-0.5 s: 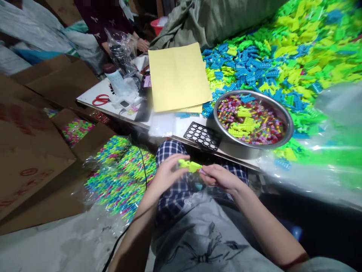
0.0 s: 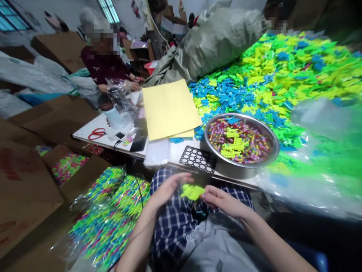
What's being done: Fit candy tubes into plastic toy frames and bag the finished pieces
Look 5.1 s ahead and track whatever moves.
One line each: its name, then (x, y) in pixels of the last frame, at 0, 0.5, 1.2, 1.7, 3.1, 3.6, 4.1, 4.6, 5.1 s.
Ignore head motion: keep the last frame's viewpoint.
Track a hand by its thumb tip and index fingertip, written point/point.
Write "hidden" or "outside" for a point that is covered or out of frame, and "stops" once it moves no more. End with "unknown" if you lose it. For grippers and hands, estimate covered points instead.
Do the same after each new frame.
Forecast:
yellow plastic toy frame: (192, 192) (205, 166) (197, 137) (194, 134) hidden hidden (198, 133) stops
yellow plastic toy frame: (231, 150) (231, 150) (231, 150) (231, 150) (231, 150) (231, 150) (200, 149) (202, 161) (202, 170)
black perforated plastic rack: (198, 159) (185, 155) (181, 156) (180, 152) hidden hidden hidden (186, 154) (186, 154)
small bunch of candy tubes: hidden hidden hidden hidden hidden hidden hidden (248, 171) (228, 179)
left hand: (183, 178)/(189, 173) (190, 163)/(189, 154) (189, 163)/(186, 153) (186, 161)/(186, 153) unknown
right hand: (206, 193)/(206, 199) (206, 173)/(205, 172) (194, 145)/(194, 145) (190, 138)/(188, 138) unknown

